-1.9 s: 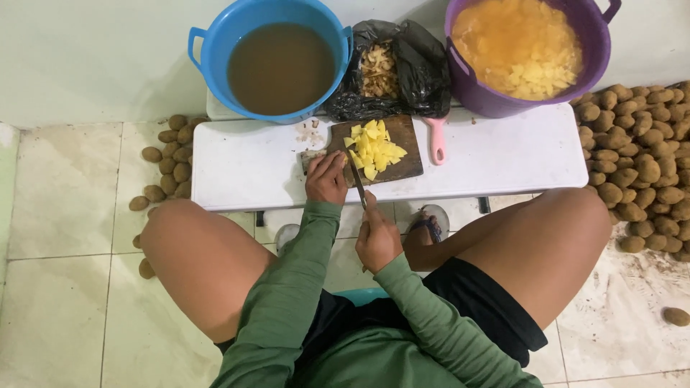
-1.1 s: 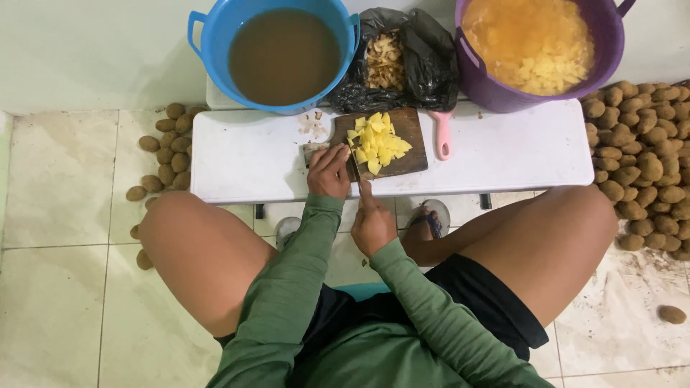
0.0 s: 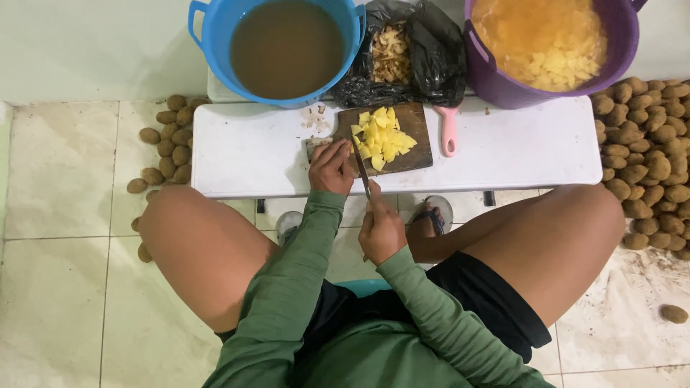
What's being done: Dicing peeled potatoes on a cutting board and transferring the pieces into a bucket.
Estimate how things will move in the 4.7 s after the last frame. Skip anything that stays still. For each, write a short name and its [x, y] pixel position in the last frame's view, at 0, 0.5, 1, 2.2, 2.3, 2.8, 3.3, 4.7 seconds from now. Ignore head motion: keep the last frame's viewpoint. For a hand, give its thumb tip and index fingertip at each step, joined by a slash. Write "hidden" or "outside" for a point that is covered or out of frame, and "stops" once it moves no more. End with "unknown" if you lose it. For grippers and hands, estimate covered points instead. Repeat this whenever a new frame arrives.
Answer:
kitchen knife: [363, 175] [358, 171] [377, 186] [383, 177] [377, 174] [365, 167] [359, 164] [363, 173]
right hand: [372, 213]/[372, 181] [361, 204]/[364, 172] [384, 209]/[380, 176] [393, 208]/[397, 182] [385, 204]/[389, 177] [373, 198]/[374, 171] [365, 196]/[367, 169] [371, 211]/[372, 178]

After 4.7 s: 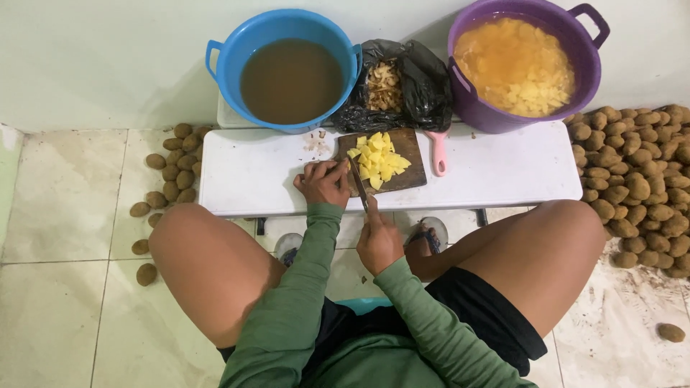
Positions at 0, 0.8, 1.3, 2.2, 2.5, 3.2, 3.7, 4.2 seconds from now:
right hand: [370, 226]/[370, 195] [370, 209]/[368, 182] [374, 211]/[374, 183] [368, 220]/[368, 191] [366, 218]/[367, 188] [362, 214]/[364, 185] [366, 220]/[369, 191] [361, 218]/[362, 188]

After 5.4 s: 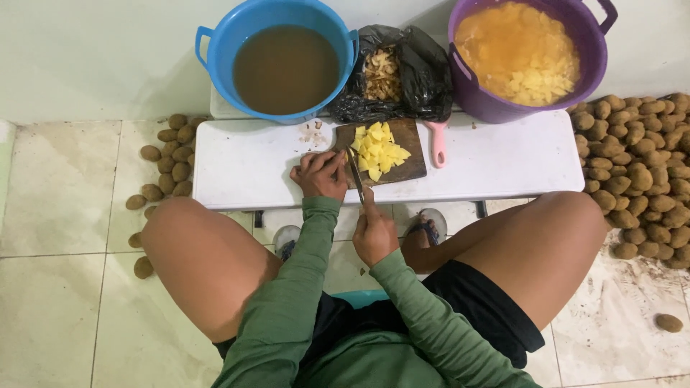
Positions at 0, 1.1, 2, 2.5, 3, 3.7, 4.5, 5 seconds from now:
right hand: [366, 218]/[367, 188] [370, 218]/[371, 187] [365, 218]/[365, 186] [362, 216]/[362, 185] [357, 210]/[358, 181] [370, 217]/[370, 187] [357, 208]/[356, 178] [359, 208]/[360, 179]

